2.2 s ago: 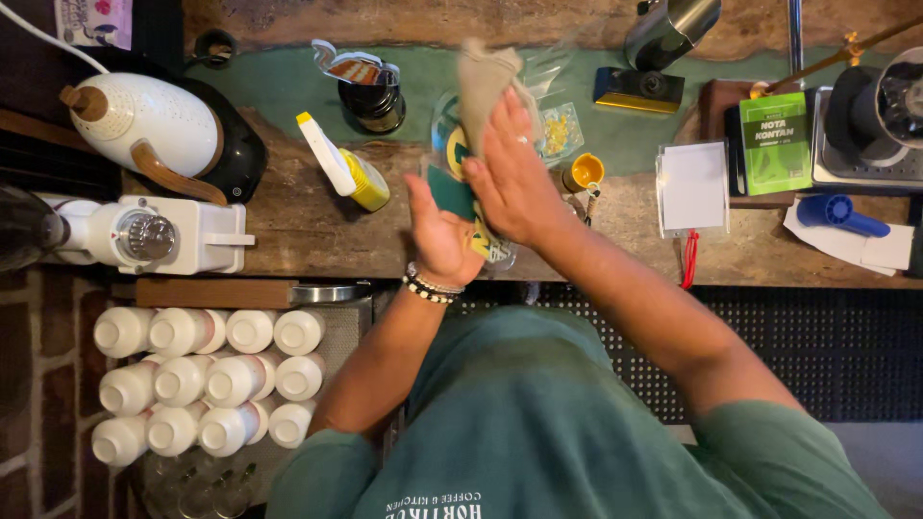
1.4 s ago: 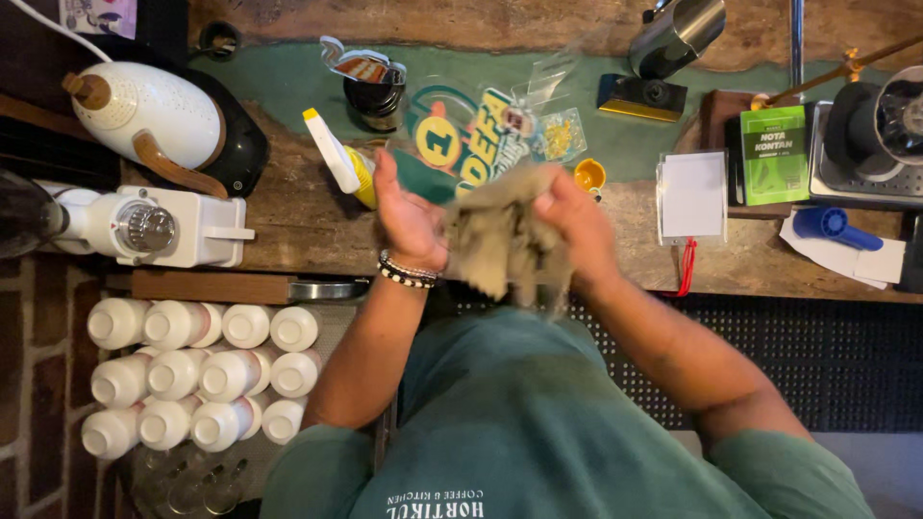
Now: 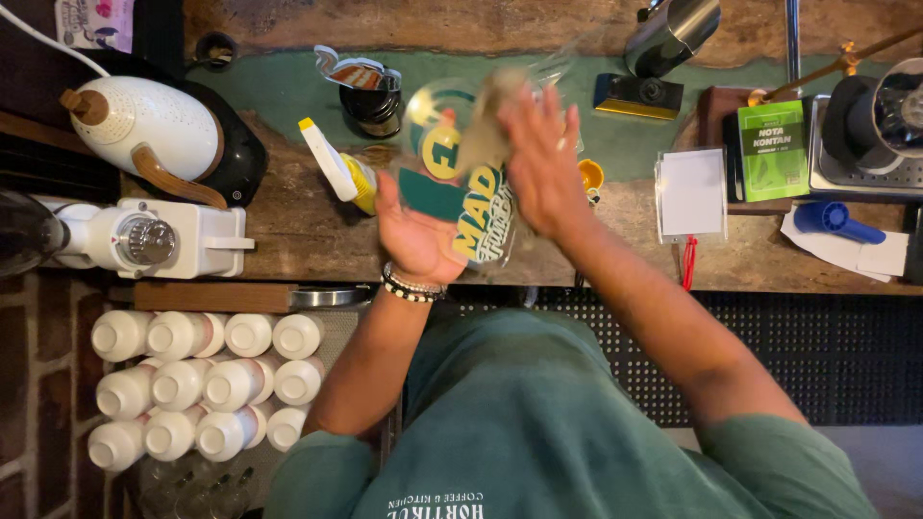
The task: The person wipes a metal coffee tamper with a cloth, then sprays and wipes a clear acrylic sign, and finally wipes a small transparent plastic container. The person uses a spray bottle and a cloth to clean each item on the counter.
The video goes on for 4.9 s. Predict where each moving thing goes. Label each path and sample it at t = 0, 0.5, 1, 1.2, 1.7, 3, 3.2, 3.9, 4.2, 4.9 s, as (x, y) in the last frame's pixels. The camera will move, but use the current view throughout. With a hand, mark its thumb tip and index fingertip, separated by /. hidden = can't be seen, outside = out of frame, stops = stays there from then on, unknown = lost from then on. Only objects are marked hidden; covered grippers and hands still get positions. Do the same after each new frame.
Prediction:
green and yellow printed acrylic sign: (473, 173) (484, 156) (478, 159) (484, 154) (535, 198) (512, 200) (505, 199) (509, 205) (500, 193) (492, 186)
khaki cleaning cloth: (498, 115) (441, 170) (520, 69) (506, 95) (498, 310) (610, 167) (560, 98) (536, 140) (524, 178) (615, 135)
left hand: (375, 171)/(450, 122) (397, 157)/(451, 121) (386, 162)/(456, 119) (398, 158)/(459, 108) (406, 280)/(472, 202) (454, 189)/(496, 172) (441, 188)/(504, 165) (463, 197)/(503, 164) (452, 189)/(471, 153) (418, 196)/(457, 175)
right hand: (509, 163)/(501, 115) (451, 240)/(440, 182) (518, 150)/(524, 91) (492, 155)/(509, 88) (549, 341)/(538, 316) (616, 154)/(623, 125) (545, 163)/(551, 103) (492, 175)/(511, 97) (502, 191)/(516, 124) (629, 161)/(614, 137)

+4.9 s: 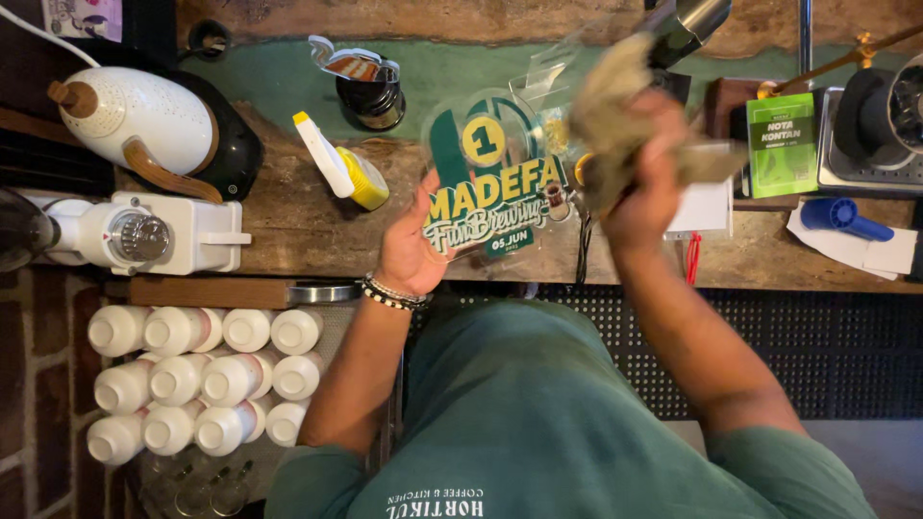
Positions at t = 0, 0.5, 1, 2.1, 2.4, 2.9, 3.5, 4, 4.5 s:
green and yellow printed acrylic sign: (493, 180) (500, 162) (501, 165) (490, 164) (495, 162) (475, 167) (438, 230) (441, 224) (441, 210)
khaki cleaning cloth: (620, 130) (469, 127) (491, 97) (509, 169) (458, 124) (518, 107) (531, 232) (503, 194) (515, 200)
clear rectangular acrylic base: (463, 132) (463, 132) (463, 132) (463, 132) (463, 132) (463, 132) (463, 132) (471, 136) (482, 128)
left hand: (417, 191)/(457, 169) (428, 171)/(473, 159) (450, 187)/(488, 159) (419, 181)/(468, 154) (401, 187)/(451, 162) (412, 188)/(456, 150) (371, 234)/(410, 218) (392, 238)/(387, 221) (421, 234)/(383, 212)
right hand: (635, 158)/(619, 132) (464, 218)/(455, 160) (473, 179)/(468, 125) (474, 233)/(481, 186) (451, 231)/(441, 179) (481, 185)/(483, 141) (554, 223)/(547, 222) (502, 201)/(508, 166) (504, 202)/(524, 171)

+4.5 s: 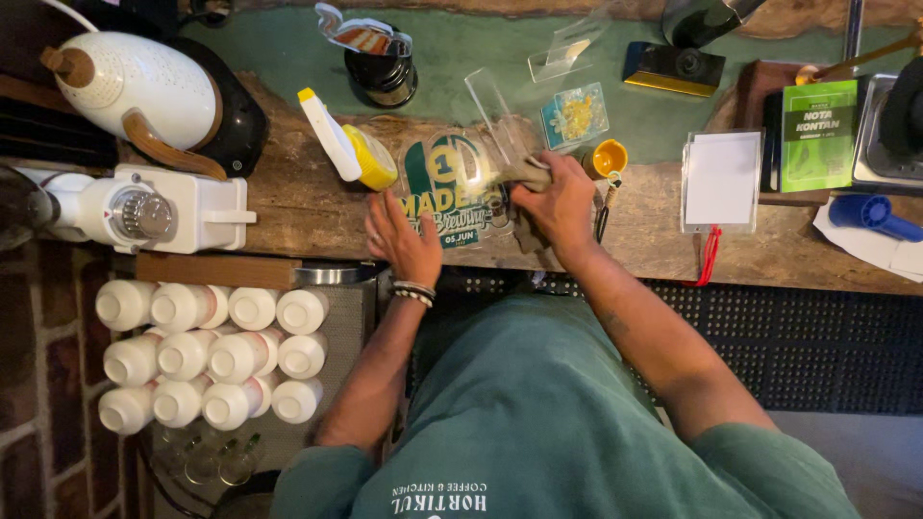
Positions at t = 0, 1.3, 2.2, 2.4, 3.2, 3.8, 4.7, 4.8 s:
green and yellow printed acrylic sign: (451, 192) (474, 227) stops
khaki cleaning cloth: (528, 185) (503, 116) (495, 90) (492, 97) (564, 194) (474, 203) (511, 214) (516, 237)
clear rectangular acrylic base: (499, 118) (498, 134) (489, 117) (486, 112) (450, 123) (458, 129) (452, 125) (475, 130)
left hand: (430, 216)/(392, 192) (454, 143)/(502, 107) (451, 141)/(506, 107) (445, 129)/(499, 90) (404, 80)/(424, 30) (412, 114)/(451, 74) (401, 94)/(408, 51) (403, 103)/(410, 52)
right hand: (517, 186)/(539, 155) (487, 214)/(477, 161) (478, 165)/(487, 98) (481, 159)/(496, 90) (547, 205)/(552, 182) (474, 238)/(471, 169) (499, 230)/(518, 186) (521, 210)/(517, 191)

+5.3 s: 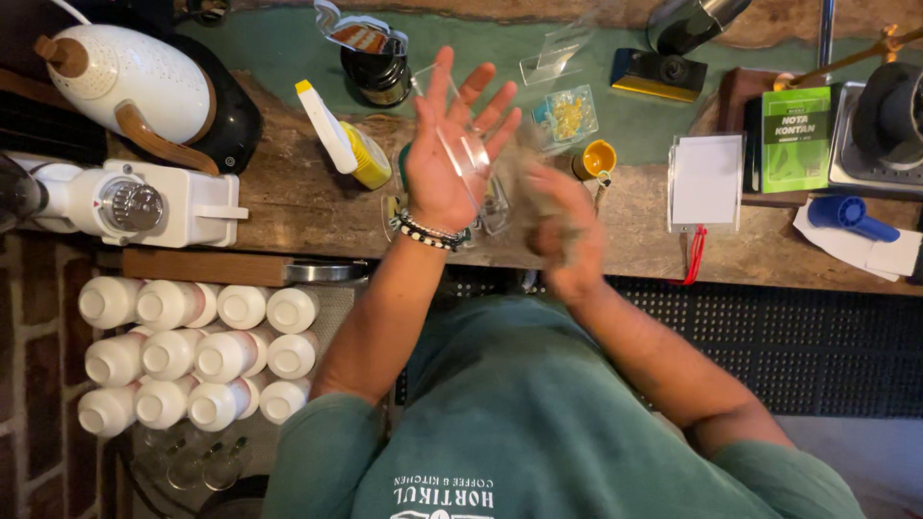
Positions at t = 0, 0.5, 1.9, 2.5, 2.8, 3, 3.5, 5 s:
green and yellow printed acrylic sign: (469, 213) (469, 213) (457, 201) (435, 195) (470, 112) (485, 95) (458, 106) (435, 106)
khaki cleaning cloth: (534, 187) (482, 250) (583, 270) (514, 214) (504, 201) (500, 194) (503, 194) (509, 193)
clear rectangular acrylic base: (454, 133) (433, 170) (558, 216) (473, 166) (459, 149) (459, 140) (461, 138) (463, 134)
left hand: (414, 101)/(447, 51) (400, 130)/(418, 101) (460, 204)/(442, 147) (394, 209)/(382, 194) (456, 75)/(441, 61) (478, 46)/(475, 35) (455, 77)/(449, 65) (437, 83)/(433, 83)
right hand: (539, 205)/(528, 180) (498, 267)/(477, 219) (604, 249)/(602, 235) (493, 170)/(501, 155) (482, 172)/(488, 135) (497, 165)/(489, 128) (500, 161)/(504, 129) (495, 154)/(506, 123)

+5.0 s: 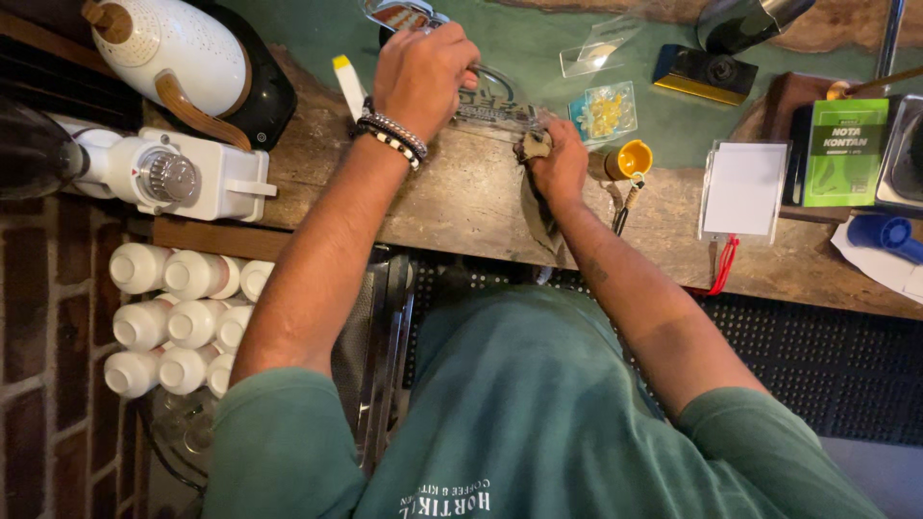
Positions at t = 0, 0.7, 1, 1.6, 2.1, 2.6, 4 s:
green and yellow printed acrylic sign: (487, 98) (494, 100) (487, 100) (496, 107) (501, 110) (497, 103) (460, 84)
khaki cleaning cloth: (535, 187) (535, 192) (533, 192) (535, 194) (534, 195) (533, 189) (607, 233)
clear rectangular acrylic base: (493, 124) (498, 125) (492, 125) (497, 127) (502, 129) (498, 123) (465, 101)
left hand: (474, 71)/(469, 70) (481, 77)/(473, 80) (467, 72)/(460, 75) (477, 84)/(471, 84) (488, 90)/(480, 92) (491, 99)/(487, 67) (507, 218)/(505, 189)
right hand: (524, 146)/(538, 116) (513, 147)/(533, 117) (514, 146)/(532, 118) (512, 147)/(529, 118) (512, 145)/(531, 124) (512, 139)/(528, 119) (584, 234)/(616, 220)

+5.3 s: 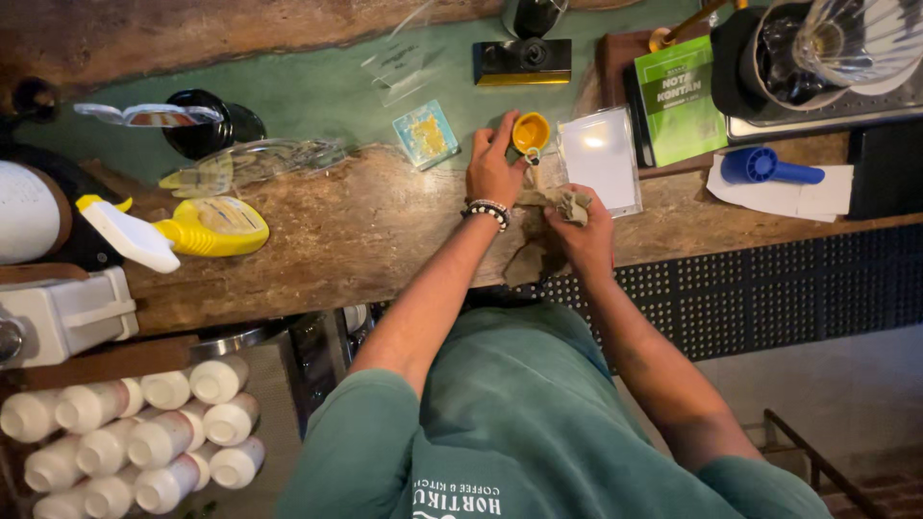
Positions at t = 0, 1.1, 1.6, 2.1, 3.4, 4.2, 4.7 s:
khaki cleaning cloth: (560, 209) (464, 188) (493, 202) stops
yellow spray bottle with white trigger: (187, 231) (187, 231) (187, 231) (191, 218) (528, 402) (584, 441) (562, 424)
clear bent acrylic stand: (401, 61) (384, 44) (342, 289) (253, 349) (480, 312) (513, 297) (503, 317)
left hand: (526, 159)/(514, 107) (351, 23)/(345, 27) (293, 261)/(323, 211) (191, 362)/(236, 286) (455, 283)/(517, 250) (505, 276)/(506, 264) (491, 288)/(512, 279)
right hand: (550, 212)/(562, 193) (461, 221)/(478, 153) (407, 251)/(395, 260) (232, 234)/(199, 155) (518, 360)/(514, 333) (561, 399)/(557, 371) (535, 376)/(535, 357)

